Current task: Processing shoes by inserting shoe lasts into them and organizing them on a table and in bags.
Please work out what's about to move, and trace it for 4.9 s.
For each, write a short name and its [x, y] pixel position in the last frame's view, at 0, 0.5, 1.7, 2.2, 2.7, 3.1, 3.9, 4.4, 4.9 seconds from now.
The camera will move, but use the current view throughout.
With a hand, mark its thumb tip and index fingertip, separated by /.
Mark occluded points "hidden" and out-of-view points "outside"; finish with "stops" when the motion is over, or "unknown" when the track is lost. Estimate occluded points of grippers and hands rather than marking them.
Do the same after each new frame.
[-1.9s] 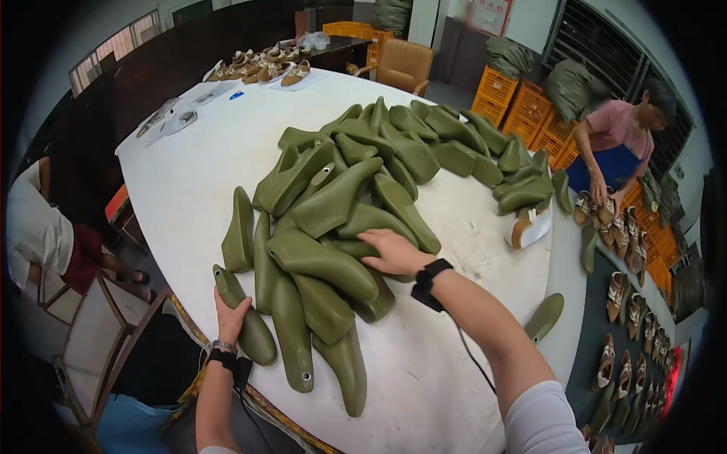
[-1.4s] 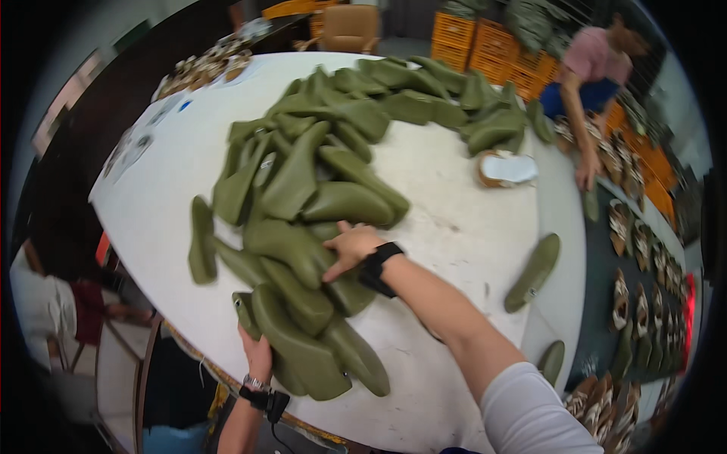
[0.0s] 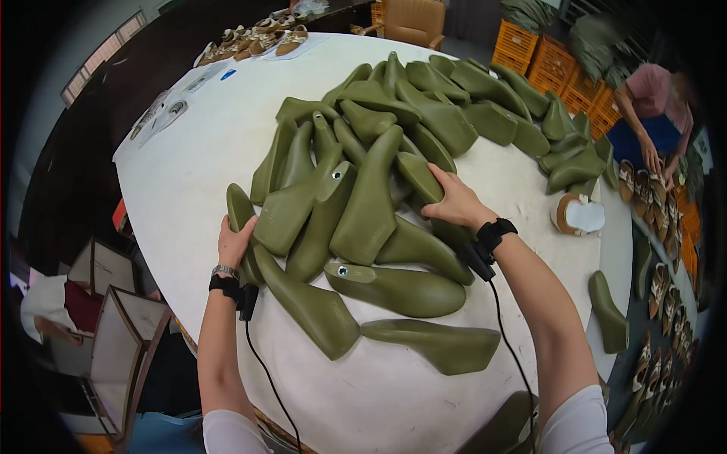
green shoe last: [242, 221] [368, 288] hidden hidden hidden hidden hidden hidden hidden
green shoe last: [309, 304] [374, 375] hidden hidden hidden hidden hidden hidden hidden
green shoe last: [427, 187] [473, 341] hidden hidden hidden hidden hidden hidden hidden
green shoe last: hidden [261, 168] [285, 145] [362, 210] hidden hidden hidden hidden hidden
green shoe last: hidden hidden [342, 383] [342, 383] [342, 383] [342, 383] [342, 383] [346, 364] [411, 439]
green shoe last: hidden hidden [370, 159] [449, 249] [531, 356] [531, 356] [531, 356] [463, 384] [499, 400]
green shoe last: hidden hidden [333, 152] [333, 152] [333, 152] [433, 202] [575, 323] stops
green shoe last: hidden hidden hidden [467, 209] [515, 267] [497, 271] [584, 350] [577, 353] [577, 353]
left hand: [255, 219]/[237, 215] [359, 309]/[355, 293] [279, 176]/[261, 166] [359, 268]/[342, 240] [484, 378]/[484, 363] [400, 218]/[393, 194] [524, 342]/[525, 286] [326, 395]/[311, 352] outside/[401, 445]
right hand: [427, 214]/[432, 169] [476, 340]/[470, 294] [381, 176]/[392, 140] [458, 286]/[459, 247] [552, 367]/[554, 333] [487, 279]/[507, 244] [561, 378]/[572, 348] [476, 403]/[490, 361] [526, 418]/[538, 401]

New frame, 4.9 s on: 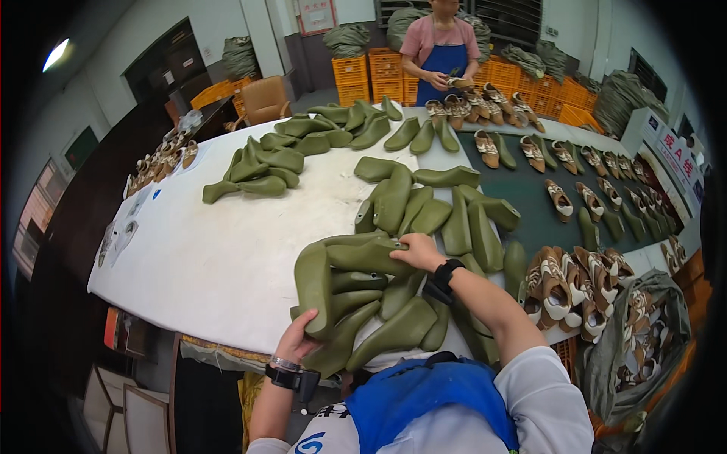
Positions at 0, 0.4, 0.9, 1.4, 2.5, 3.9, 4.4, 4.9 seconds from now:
green shoe last: [314, 286] [394, 255] [394, 255] [394, 255] [394, 255] [394, 255] [394, 255] hidden
green shoe last: [369, 257] [471, 256] [473, 257] [473, 257] [473, 257] hidden hidden hidden
green shoe last: [395, 331] [407, 324] [383, 334] [463, 349] [498, 251] [498, 251] [500, 247] [436, 226]
green shoe last: hidden hidden hidden [406, 340] [373, 333] [500, 199] [497, 204] [502, 219]
left hand: [315, 310]/[323, 306] [416, 320]/[415, 283] [387, 358]/[371, 333] [466, 331]/[481, 329] [380, 337]/[371, 336] [494, 287]/[492, 257] [508, 242]/[504, 233] [450, 245]/[442, 221]
right hand: [395, 255]/[403, 246] [505, 253]/[504, 256] [508, 309]/[510, 291] [527, 302]/[509, 294] [494, 311]/[484, 295] [512, 221]/[512, 209] [512, 219]/[511, 207] [514, 238]/[509, 232]

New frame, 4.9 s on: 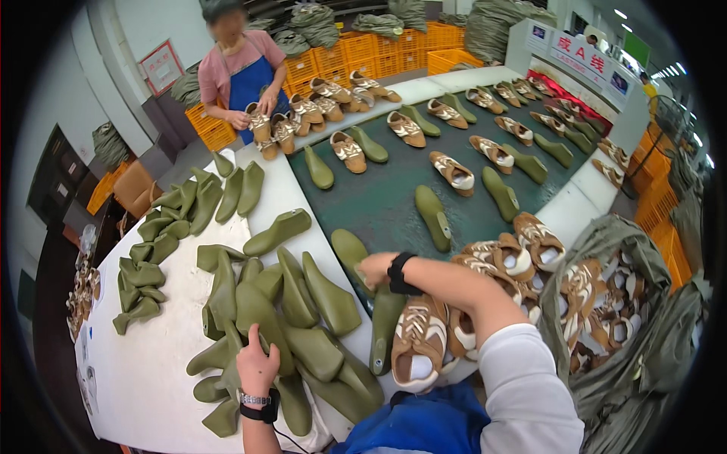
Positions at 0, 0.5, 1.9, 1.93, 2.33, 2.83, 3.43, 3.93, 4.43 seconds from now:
green shoe last: [352, 259] [369, 252] [369, 252] [369, 252] [369, 252] [369, 252] [369, 252] [369, 252] [381, 241]
brown and white sneaker: [419, 340] [419, 338] [420, 195] stops
brown and white sneaker: hidden hidden [485, 280] [488, 278] [503, 267] [498, 307] [500, 302] [357, 253] [361, 219]
left hand: [273, 348]/[255, 326] [373, 369]/[367, 342] [418, 362]/[399, 341] [418, 362]/[398, 341] [407, 351]/[392, 329] [476, 327]/[464, 293] [468, 355]/[455, 319] [360, 271]/[345, 262] [388, 260]/[378, 240]
right hand: [371, 281]/[366, 271] [456, 354]/[449, 336] [468, 277]/[472, 273] [475, 295]/[480, 288] [497, 321]/[500, 309] [505, 340]/[513, 320] [505, 307]/[509, 293] [518, 317]/[518, 308] [528, 329]/[529, 322]

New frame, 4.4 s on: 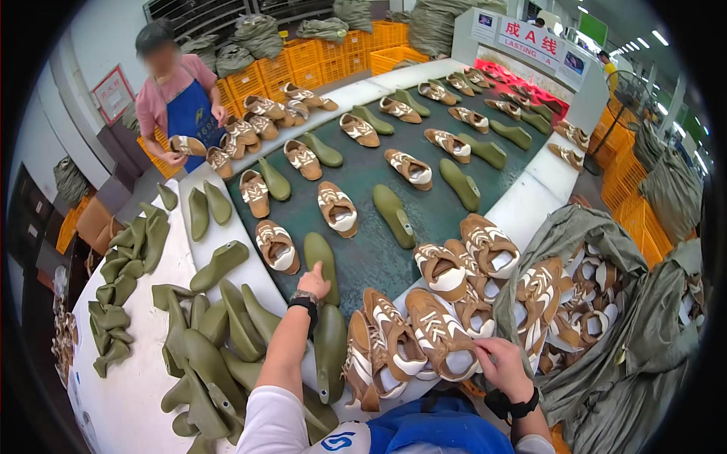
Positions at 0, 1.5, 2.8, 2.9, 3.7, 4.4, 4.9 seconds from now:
green shoe last: [320, 263] [356, 254] stops
brown and white sneaker: [538, 295] [527, 284] [444, 294] [447, 293] [198, 242] stops
brown and white sneaker: hidden hidden hidden hidden [533, 318] [554, 342] [554, 368]
left hand: [330, 281]/[319, 261] [402, 390]/[404, 360] [465, 358]/[472, 323] [453, 380]/[447, 355] [399, 343]/[397, 326] [469, 398]/[474, 383] [493, 392]/[495, 348]
right hand: [478, 351]/[478, 344] [519, 314]/[540, 299] [487, 340]/[487, 315] [476, 328]/[481, 305] [541, 333]/[563, 319] [549, 342]/[573, 325] [590, 395]/[596, 328]

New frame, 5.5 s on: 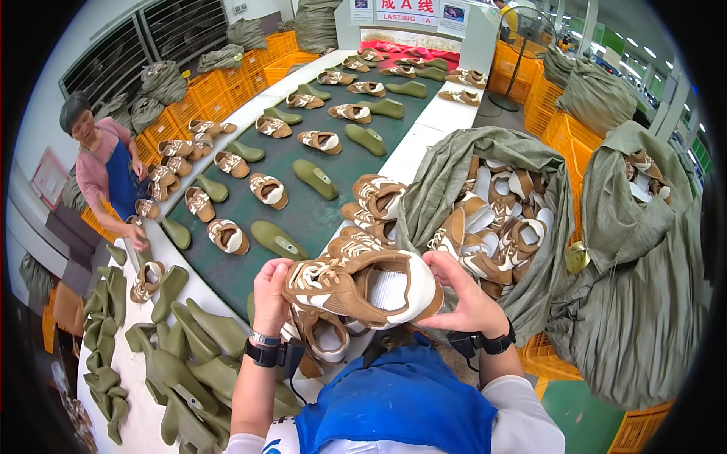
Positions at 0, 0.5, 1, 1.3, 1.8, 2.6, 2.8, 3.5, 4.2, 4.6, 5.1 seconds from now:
brown and white sneaker: [361, 288] [353, 228] [326, 195] [328, 197] [319, 174] [381, 199] [374, 209] hidden hidden hidden hidden
brown and white sneaker: [450, 235] [450, 235] [450, 235] [450, 235] [450, 235] [429, 231] [469, 243] [367, 220] [273, 270] [256, 292] [258, 298]
left hand: [282, 264]/[289, 262] [333, 284]/[325, 255] [328, 206]/[313, 184] [336, 198]/[318, 187] [327, 178]/[317, 166] [366, 207]/[369, 192] [362, 233]/[372, 223] [362, 268]/[358, 236] [266, 298]/[281, 283] [268, 312]/[232, 277] [197, 307]/[205, 298]
right hand: [419, 327]/[420, 260] [412, 268]/[411, 257] [467, 271]/[467, 267] [492, 291]/[494, 287] [469, 276]/[473, 272] [435, 250]/[437, 236] [466, 261]/[473, 247] [395, 237]/[410, 198] [285, 266]/[277, 254] [278, 293]/[264, 274] [307, 271]/[291, 276]

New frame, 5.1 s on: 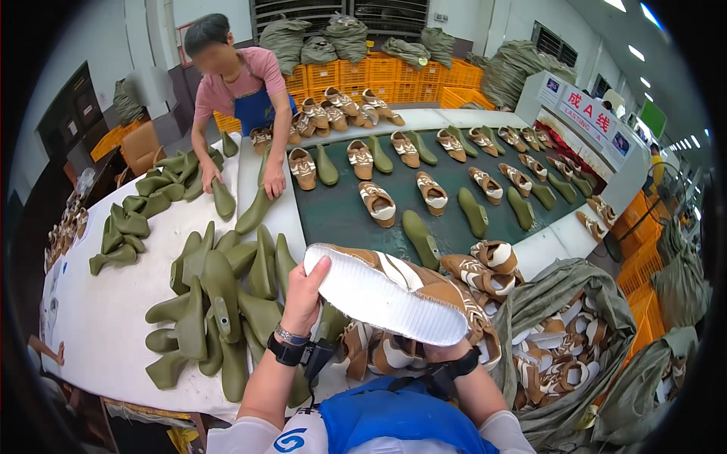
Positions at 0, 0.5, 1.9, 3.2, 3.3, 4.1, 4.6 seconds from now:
green shoe last: [331, 323] hidden [376, 242] [406, 248] [406, 248] [406, 248] hidden
brown and white sneaker: [392, 293] [368, 312] [464, 259] [355, 218] stops
brown and white sneaker: hidden hidden [362, 311] [351, 327] [344, 321] [393, 305] [411, 296]
left hand: [324, 257]/[332, 254] [299, 290]/[313, 291] [390, 262]/[381, 256] [338, 341]/[338, 322] [331, 339]/[331, 320] [361, 322]/[357, 283] [381, 312]/[367, 277]
right hand: [438, 298]/[419, 291] [438, 299]/[429, 305] [491, 295]/[492, 288] [435, 353]/[438, 332] [432, 347]/[436, 329] [412, 311]/[429, 278] [419, 294]/[418, 280]

